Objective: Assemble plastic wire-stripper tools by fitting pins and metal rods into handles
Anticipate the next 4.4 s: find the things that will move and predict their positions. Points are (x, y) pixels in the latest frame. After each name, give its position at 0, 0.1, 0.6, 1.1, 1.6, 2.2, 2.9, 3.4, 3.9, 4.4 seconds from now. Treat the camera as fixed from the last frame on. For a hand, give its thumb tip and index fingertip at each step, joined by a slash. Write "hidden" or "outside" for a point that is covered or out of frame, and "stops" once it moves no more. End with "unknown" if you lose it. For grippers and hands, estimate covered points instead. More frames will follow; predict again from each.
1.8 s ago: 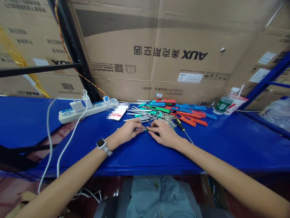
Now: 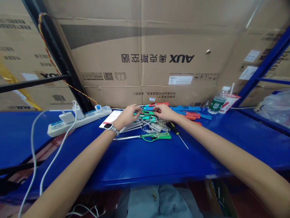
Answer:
green plastic handle cover: (150, 113) (149, 113) (151, 110) (154, 113) (156, 113) stops
small teal trigger piece: hidden hidden hidden hidden (149, 117) (150, 125) (150, 136) stops
left hand: (140, 112)/(142, 113) (140, 112)/(142, 113) (138, 114)/(140, 115) (142, 119)/(145, 117) (142, 117)/(146, 119) (148, 127)/(151, 125) (147, 135)/(149, 137) (146, 135)/(149, 137) (146, 136)/(150, 138) (148, 137)/(149, 136)
right hand: (155, 114)/(152, 113) (153, 115)/(152, 114) (154, 113)/(153, 111) (154, 115)/(150, 113) (152, 118)/(150, 118) (151, 125)/(150, 126) (156, 135)/(153, 130) (156, 135)/(153, 132) (156, 135)/(152, 132) (153, 137)/(153, 133)

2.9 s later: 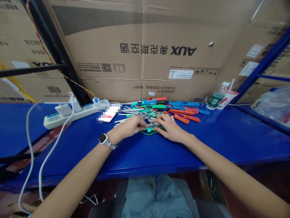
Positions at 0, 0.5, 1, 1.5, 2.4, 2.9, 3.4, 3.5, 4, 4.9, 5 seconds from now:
left hand: (146, 128)/(148, 130) (145, 128)/(148, 130) (145, 129)/(148, 131) (147, 130)/(148, 129) (147, 133)/(145, 137) (146, 133)/(144, 137) (146, 133)/(145, 137) (146, 133)/(146, 137) (146, 132)/(146, 135) (146, 105)/(147, 104) (146, 103)/(147, 103)
right hand: (155, 128)/(151, 123) (154, 128)/(152, 126) (155, 128)/(151, 125) (152, 130)/(152, 126) (152, 130)/(151, 130) (151, 130)/(151, 130) (151, 129)/(150, 129) (151, 129)/(150, 129) (150, 130)/(150, 131) (157, 109)/(155, 106) (156, 109)/(155, 107)

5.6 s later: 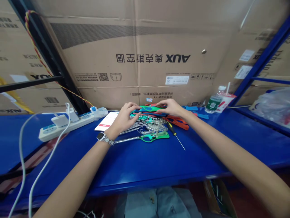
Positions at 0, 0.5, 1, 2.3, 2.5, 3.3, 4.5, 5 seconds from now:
green lighter body with metal rod: (149, 137) (149, 137) (148, 140) (145, 141) (144, 142) (141, 129) (116, 145) (134, 127)
green plastic handle cover: (150, 109) (151, 136) (151, 138) (147, 141) (146, 141) (141, 132) (107, 150) hidden
left hand: (140, 113)/(142, 110) (134, 133)/(141, 132) (152, 146)/(148, 136) (149, 146)/(149, 138) (148, 146)/(148, 136) (141, 110)/(142, 118) (133, 123)/(130, 130) (139, 128)/(137, 132)
right hand: (156, 113)/(154, 110) (157, 138)/(153, 134) (156, 141)/(153, 137) (150, 145)/(148, 140) (148, 145)/(148, 139) (137, 140)/(137, 133) (142, 113)/(141, 113) (156, 113)/(158, 116)

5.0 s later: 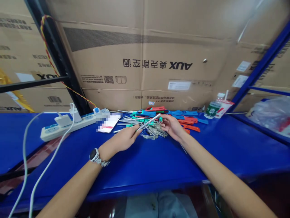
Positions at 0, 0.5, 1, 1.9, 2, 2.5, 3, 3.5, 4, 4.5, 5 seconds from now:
green lighter body with metal rod: (137, 130) (140, 133) (141, 132) (142, 134) (142, 135) (144, 131) (147, 130) (150, 132) (149, 133) (148, 133) (146, 126)
green plastic handle cover: hidden hidden hidden (142, 134) (142, 135) (143, 132) (144, 131) (148, 135) (147, 135) (146, 136) (145, 129)
small teal collar: (161, 119) (161, 123) (160, 125) hidden hidden hidden (156, 124) (157, 125) (155, 121) (152, 118) (150, 114)
left hand: (143, 131)/(141, 135) (143, 135)/(139, 139) (142, 135)/(139, 139) (144, 140)/(147, 126) (144, 141)/(148, 123) (149, 140)/(150, 118) (145, 134)/(143, 135) (151, 137)/(148, 142) (157, 140)/(147, 148) (155, 139)/(148, 146) (153, 137)/(152, 135)
right hand: (161, 117)/(162, 119) (160, 120)/(162, 122) (160, 122)/(164, 124) (142, 132)/(145, 132) (141, 132)/(145, 132) (148, 127)/(151, 128) (157, 118)/(160, 123) (159, 117)/(162, 122) (153, 112)/(150, 127) (150, 113)/(150, 126) (135, 129)/(138, 127)

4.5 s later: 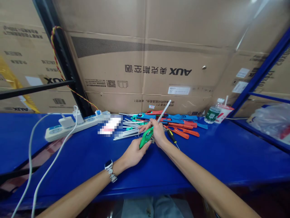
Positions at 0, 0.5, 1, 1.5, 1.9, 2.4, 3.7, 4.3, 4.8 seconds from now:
green lighter body with metal rod: (147, 136) (145, 128) (151, 128) (144, 143) (151, 147) (151, 147) (139, 148) stops
green plastic handle cover: (145, 139) (144, 132) (153, 132) (148, 145) (154, 147) (154, 146) (144, 147) stops
small teal collar: (151, 121) (149, 117) (146, 119) (134, 141) hidden hidden (125, 149) (125, 149) hidden
black and yellow screwdriver: (175, 142) (175, 142) (175, 142) (175, 142) (175, 142) (175, 139) (150, 125) (159, 121) (165, 123)
left hand: (153, 142)/(147, 149) (152, 140)/(150, 138) (144, 126)/(142, 130) (135, 141)/(125, 157) (152, 139)/(143, 149) (162, 152)/(156, 147) (141, 129)/(141, 132) (147, 134)/(145, 134) (153, 140)/(150, 133)
right hand: (149, 117)/(149, 130) (134, 132)/(137, 130) (143, 135)/(144, 131) (148, 149)/(143, 142) (152, 148)/(149, 142) (171, 136)/(171, 131) (145, 124)/(149, 123) (155, 116)/(158, 116) (159, 118)/(162, 116)

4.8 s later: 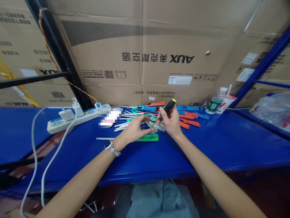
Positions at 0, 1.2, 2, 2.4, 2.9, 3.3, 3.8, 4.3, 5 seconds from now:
green lighter body with metal rod: (143, 139) (143, 135) (141, 143) (141, 143) (141, 143) (141, 143) (141, 143) (141, 143) (150, 139)
green plastic handle cover: (146, 138) (147, 134) (145, 143) (145, 143) (145, 143) (145, 143) (145, 143) (145, 143) (153, 138)
black and yellow screwdriver: (164, 111) (158, 118) (153, 116) (154, 116) (157, 116) (155, 116) (151, 119) (155, 119) (161, 120)
left hand: (153, 130)/(150, 124) (150, 139)/(147, 135) (158, 105)/(160, 103) (163, 108)/(159, 107) (165, 109)/(160, 107) (165, 108)/(157, 104) (159, 105)/(154, 106) (158, 125)/(153, 124) (156, 139)/(151, 137)
right hand: (159, 107)/(163, 106) (152, 116)/(156, 114) (148, 121)/(148, 119) (147, 121)/(154, 116) (146, 120)/(154, 119) (146, 121)/(156, 120) (146, 124)/(157, 122) unknown

